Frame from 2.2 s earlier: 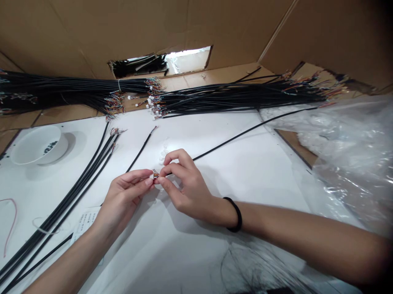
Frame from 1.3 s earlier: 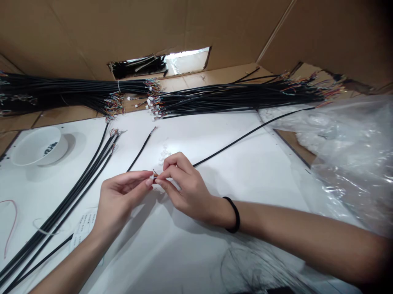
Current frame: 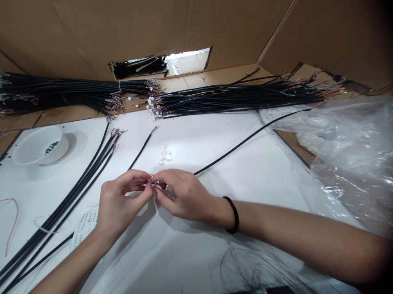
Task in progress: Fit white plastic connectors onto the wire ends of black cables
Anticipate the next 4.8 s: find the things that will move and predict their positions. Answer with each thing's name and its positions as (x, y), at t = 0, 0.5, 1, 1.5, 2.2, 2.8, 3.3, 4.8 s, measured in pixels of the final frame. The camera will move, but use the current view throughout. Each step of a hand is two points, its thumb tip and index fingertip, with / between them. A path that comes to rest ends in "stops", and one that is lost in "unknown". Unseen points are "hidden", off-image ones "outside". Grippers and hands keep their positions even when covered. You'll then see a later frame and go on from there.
left hand: (154, 183)/(152, 181) (153, 183)/(150, 181) (156, 185)/(150, 168) (156, 182)/(150, 168) (154, 182)/(148, 168) (154, 184)/(150, 170) (154, 184)/(151, 171) (154, 183)/(153, 173)
right hand: (157, 188)/(152, 186) (159, 189)/(150, 185) (160, 186)/(153, 182) (161, 185)/(153, 181) (161, 180)/(153, 182) (161, 180)/(153, 181) (161, 183)/(153, 184) (160, 184)/(155, 186)

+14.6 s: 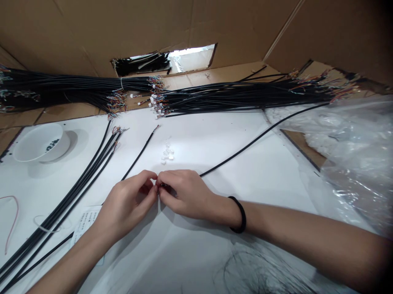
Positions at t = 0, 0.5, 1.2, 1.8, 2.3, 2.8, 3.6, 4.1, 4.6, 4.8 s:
left hand: (155, 188)/(158, 187) (154, 188)/(159, 187) (154, 189)/(158, 187) (154, 189)/(158, 188) (154, 189)/(158, 188) (155, 189)/(158, 188) (155, 189)/(158, 189) (155, 190)/(157, 190) (153, 192)/(154, 193) (153, 192)/(152, 194)

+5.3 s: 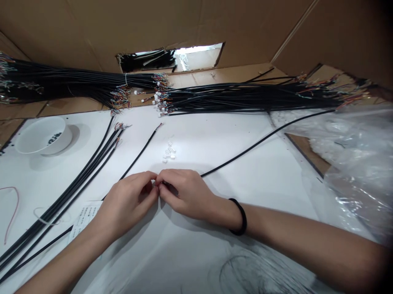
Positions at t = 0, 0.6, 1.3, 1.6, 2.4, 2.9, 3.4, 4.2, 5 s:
left hand: (155, 188)/(156, 190) (157, 183)/(159, 184) (158, 182)/(156, 172) (162, 184)/(157, 171) (158, 179)/(156, 170) (157, 180)/(157, 174) (157, 179)/(158, 176) (158, 179)/(158, 176) (163, 184)/(165, 183)
right hand: (163, 187)/(160, 190) (162, 184)/(156, 186) (165, 180)/(156, 181) (167, 178)/(158, 181) (169, 178)/(159, 183) (168, 180)/(158, 185) (168, 181)/(157, 186) (168, 182)/(157, 186) (163, 184)/(155, 188)

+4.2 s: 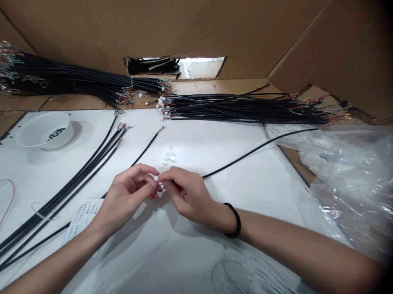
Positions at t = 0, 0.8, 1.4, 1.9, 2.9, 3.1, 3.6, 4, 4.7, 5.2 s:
black cable with colored wire ends: (242, 158) (235, 160) (236, 159) (236, 159) (235, 160) (235, 159) (235, 159) (234, 159) (234, 156) (239, 155)
left hand: (159, 179)/(159, 176) (163, 185)/(165, 184) (162, 183)/(165, 184) (162, 184)/(164, 184) (160, 187)/(164, 188) (160, 187)/(164, 189) (158, 189)/(163, 191) (157, 191)/(158, 194) (162, 186)/(168, 181) (158, 185)/(160, 174)
right hand: (168, 183)/(158, 186) (163, 185)/(156, 188) (164, 184)/(156, 188) (163, 184)/(156, 188) (163, 187)/(156, 190) (163, 187)/(156, 190) (163, 188)/(156, 190) (163, 189)/(157, 193) (167, 183)/(158, 187) (170, 178)/(163, 180)

